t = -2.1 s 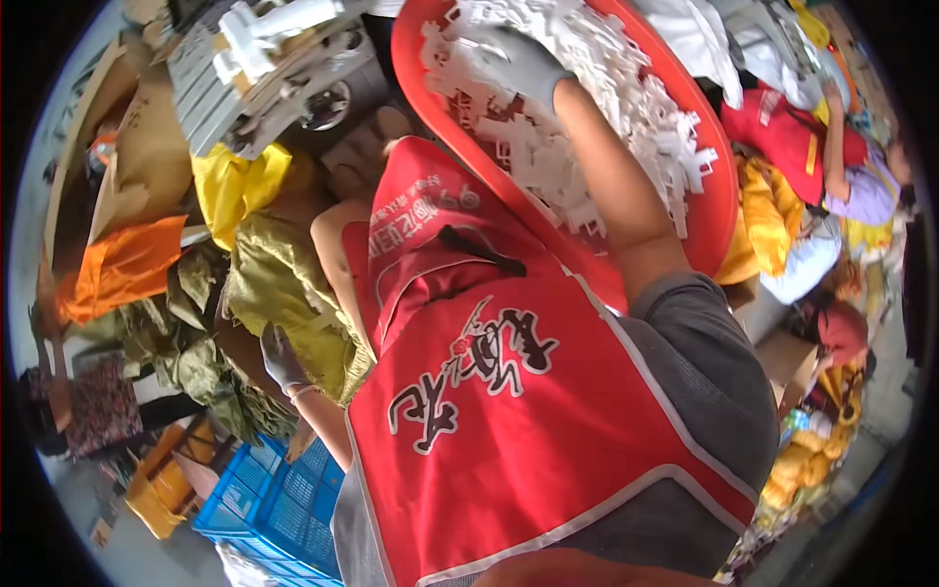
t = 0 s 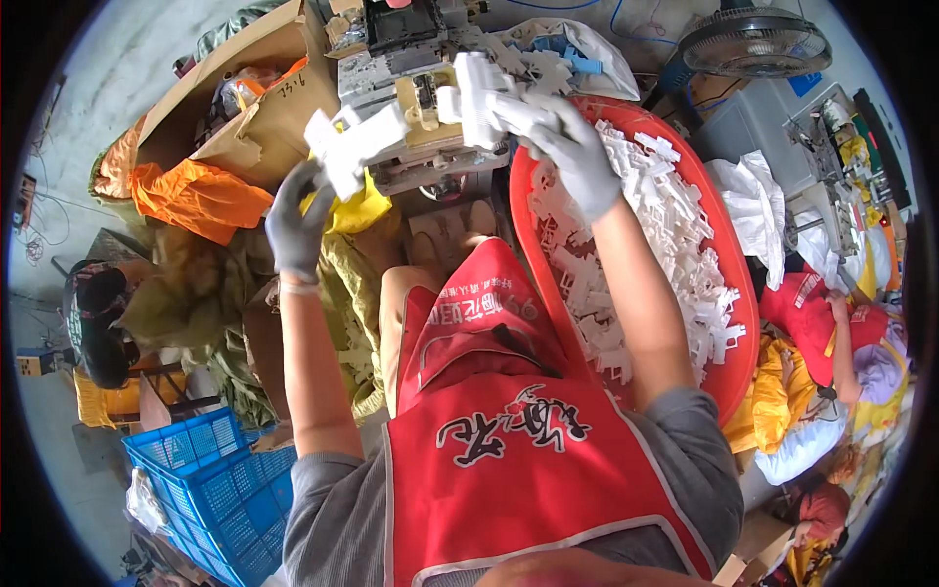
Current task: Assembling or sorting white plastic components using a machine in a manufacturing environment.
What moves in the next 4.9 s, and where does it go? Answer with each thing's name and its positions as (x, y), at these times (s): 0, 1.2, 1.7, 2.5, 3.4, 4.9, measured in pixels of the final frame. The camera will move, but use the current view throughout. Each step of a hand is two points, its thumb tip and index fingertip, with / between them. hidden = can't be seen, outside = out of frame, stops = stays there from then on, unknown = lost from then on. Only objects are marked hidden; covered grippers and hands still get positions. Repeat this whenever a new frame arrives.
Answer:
white plastic toy gun shell: (481, 100) (450, 110) (450, 110) (450, 110) (337, 319) hidden
white plastic toy gun shell: hidden hidden (591, 276) (607, 172) (449, 109) (449, 109)
left hand: (329, 189)/(315, 168) (374, 355)/(368, 346) (351, 278)/(348, 264) (400, 128)/(395, 109) (322, 338)/(314, 334) (358, 275)/(354, 263)
right hand: (534, 130)/(527, 101) (559, 254)/(567, 237) (604, 260)/(610, 249) (638, 202)/(639, 181) (570, 165)/(563, 148) (613, 267)/(610, 253)

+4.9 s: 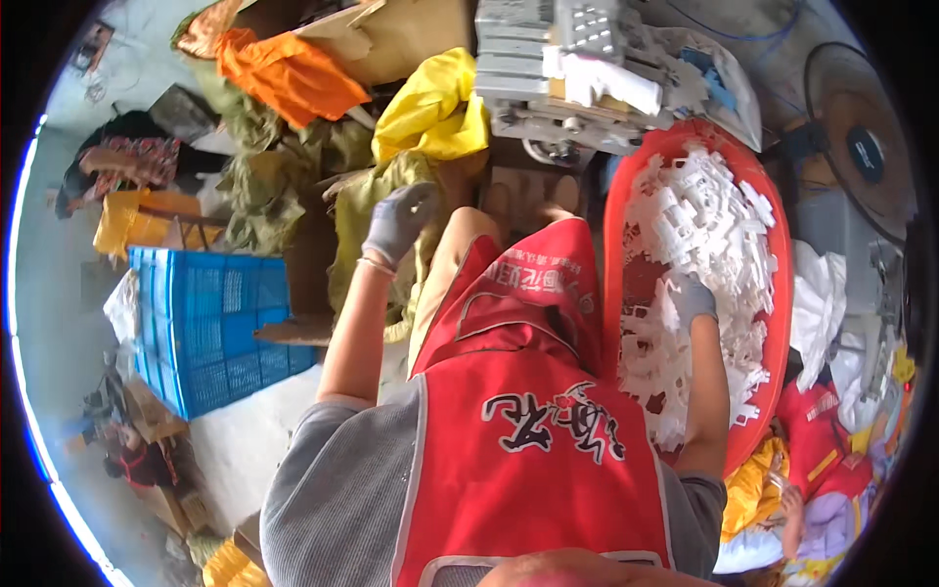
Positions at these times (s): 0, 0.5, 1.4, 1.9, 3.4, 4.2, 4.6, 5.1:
white plastic toy gun shell: (599, 79) (599, 79) (371, 183) hidden hidden hidden hidden hidden
white plastic toy gun shell: hidden (713, 244) (594, 70) (595, 76) (595, 76) (560, 31) (376, 177) (393, 229)
white plastic toy gun shell: hidden hidden hidden hidden (619, 332) (627, 316) (618, 85) (604, 78)
left hand: (431, 203)/(431, 189) (508, 70)/(511, 47) (351, 215)/(349, 205) (383, 240)/(384, 231) (463, 114)/(471, 100) (504, 56)/(500, 30) (359, 205)/(353, 196) (369, 250)/(361, 244)
right hand: (672, 294)/(674, 280) (719, 274)/(730, 251) (642, 114)/(649, 87) (647, 324)/(652, 313) (618, 342)/(623, 320) (617, 345)/(636, 316) (645, 135)/(648, 93) (673, 150)/(675, 121)

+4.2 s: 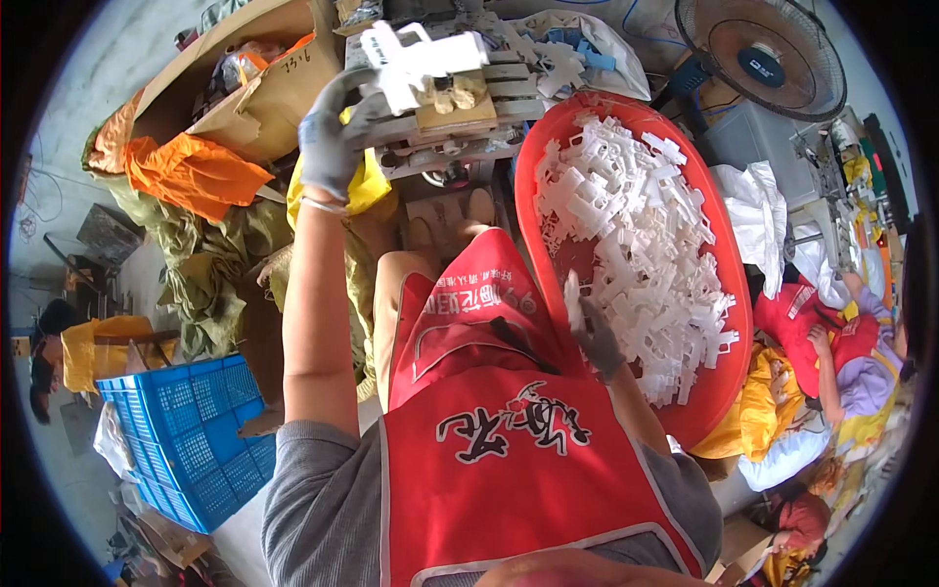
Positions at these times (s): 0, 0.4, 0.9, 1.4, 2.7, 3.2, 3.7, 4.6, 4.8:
white plastic toy gun shell: (418, 62) (298, 251) (330, 294) hidden hidden hidden hidden hidden hidden
white plastic toy gun shell: (574, 301) (485, 94) (471, 91) (458, 89) (458, 89) (452, 79) (286, 245) hidden hidden
white plastic toy gun shell: hidden hidden hidden hidden (592, 258) (617, 165) (453, 90) (443, 85) (443, 85)
left hand: (375, 102)/(365, 79) (290, 282)/(282, 275) (315, 321)/(306, 317) (330, 317)/(328, 313) (329, 218)/(327, 202) (401, 101)/(397, 82) (278, 279)/(272, 270) (344, 301)/(343, 293) (344, 301)/(343, 293)
right hand: (575, 330)/(583, 297) (526, 130)/(517, 90) (559, 134)/(553, 105) (582, 301)/(579, 291) (587, 277)/(599, 260) (621, 206)/(623, 183) (493, 108)/(473, 82) (565, 308)/(560, 288) (577, 298)/(576, 281)

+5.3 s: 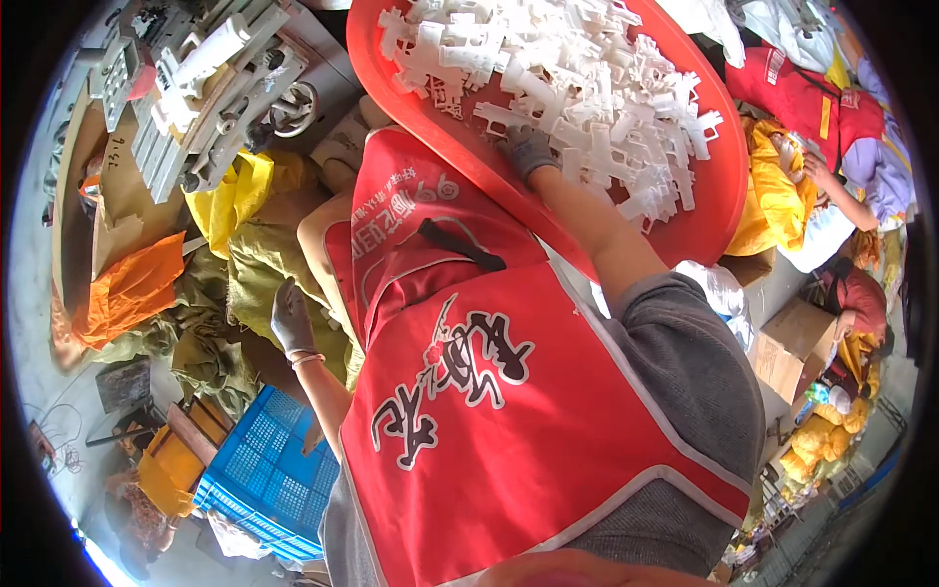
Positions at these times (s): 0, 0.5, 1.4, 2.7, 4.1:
white plastic toy gun shell: (195, 72) (195, 72) (152, 128) hidden hidden
white plastic toy gun shell: hidden (516, 109) outside (216, 71) (173, 167)
left hand: (294, 289)/(289, 279) (258, 276)/(253, 264) (151, 195)/(139, 187) (289, 310)/(283, 302) (157, 244)/(144, 237)
right hand: (509, 152)/(502, 140) (535, 119)/(527, 108) outside (477, 114)/(471, 101) (312, 11)/outside

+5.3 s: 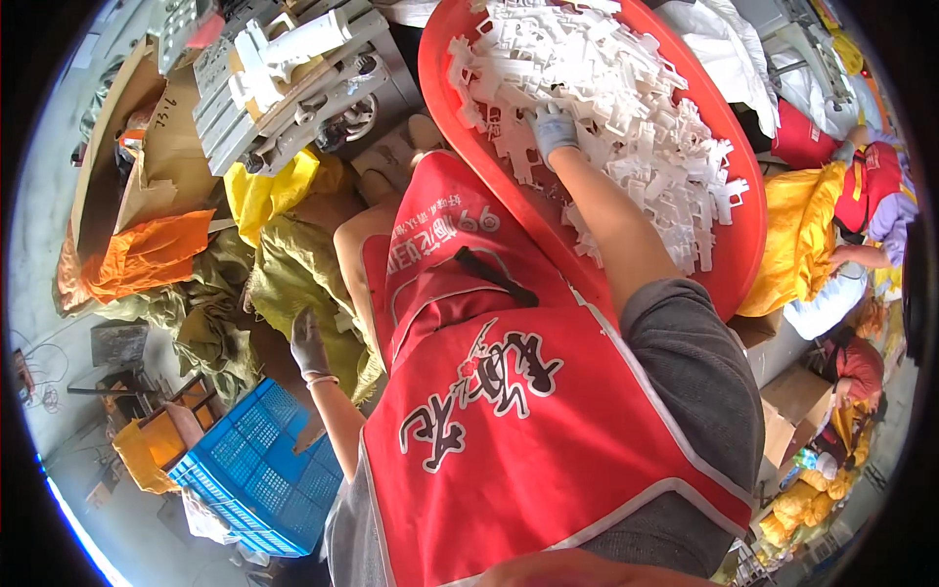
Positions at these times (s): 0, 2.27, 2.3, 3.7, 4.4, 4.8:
white plastic toy gun shell: (279, 56) (221, 183) (223, 203) hidden hidden hidden
white plastic toy gun shell: hidden hidden hidden hidden (533, 156) (550, 108)
left hand: (309, 315)/(306, 308) (205, 245)/(188, 238) (211, 260)/(195, 254) (308, 296)/(303, 284) (258, 262)/(252, 248) (238, 105)/(226, 79)
right hand: (541, 127)/(530, 110) (336, 34)/(300, 14) (334, 36)/(295, 21) (525, 183)/(527, 174) (544, 164)/(546, 145) (583, 117)/(584, 99)

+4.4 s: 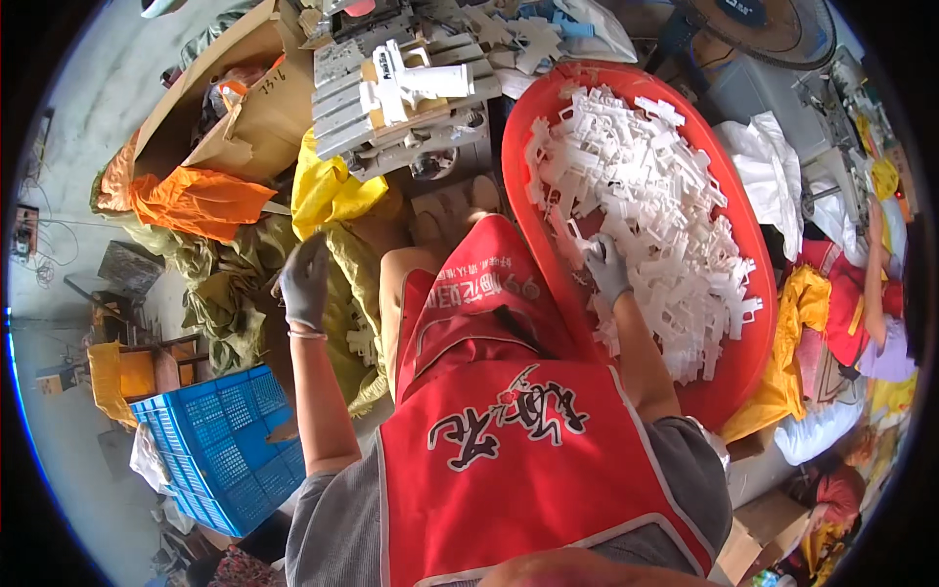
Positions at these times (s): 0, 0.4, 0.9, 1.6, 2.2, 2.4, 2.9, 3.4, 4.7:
white plastic toy gun shell: (414, 82) (414, 82) (285, 148) hidden hidden hidden hidden hidden hidden
white plastic toy gun shell: (581, 244) (608, 205) (426, 67) (425, 79) (425, 79) (425, 79) (425, 79) (425, 79) (388, 102)
white plastic toy gun shell: hidden hidden hidden hidden hidden hidden hidden (561, 248) (584, 85)
left hand: (320, 248)/(318, 234) (365, 106)/(363, 79) (276, 191)/(269, 177) unknown
right hand: (588, 254)/(594, 238) (633, 219)/(638, 204) (506, 73)/(494, 56) (560, 233)/(566, 215) (646, 321)/(655, 332) (615, 285)/(626, 295) (619, 255)/(634, 251) (558, 280)/(561, 264) (604, 128)/(598, 99)

